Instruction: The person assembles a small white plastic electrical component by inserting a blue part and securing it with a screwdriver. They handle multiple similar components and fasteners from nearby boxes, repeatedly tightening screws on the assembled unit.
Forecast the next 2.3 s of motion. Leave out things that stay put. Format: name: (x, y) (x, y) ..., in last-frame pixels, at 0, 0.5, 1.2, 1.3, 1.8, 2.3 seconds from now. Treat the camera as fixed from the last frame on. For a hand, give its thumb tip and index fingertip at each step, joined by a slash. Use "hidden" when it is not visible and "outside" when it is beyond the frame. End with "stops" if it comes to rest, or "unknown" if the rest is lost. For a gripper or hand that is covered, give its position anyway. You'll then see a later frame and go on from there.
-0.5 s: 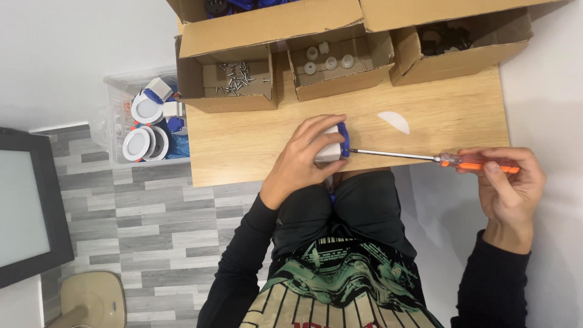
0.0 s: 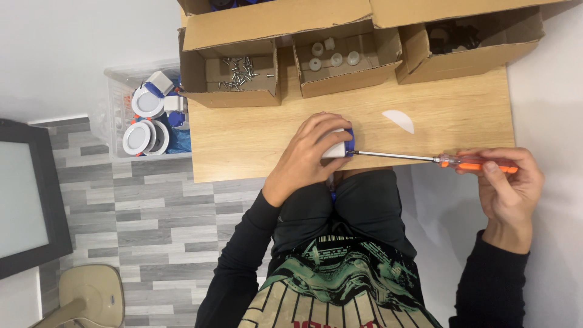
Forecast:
orange-handled screwdriver: (442, 160) (440, 160) (435, 158) (433, 158) (428, 164) (427, 166)
right hand: (486, 162)/(486, 157) (484, 160)/(483, 156) (481, 154)/(474, 153) (480, 154)/(473, 153) (459, 176)/(461, 164) (464, 162)/(458, 159)

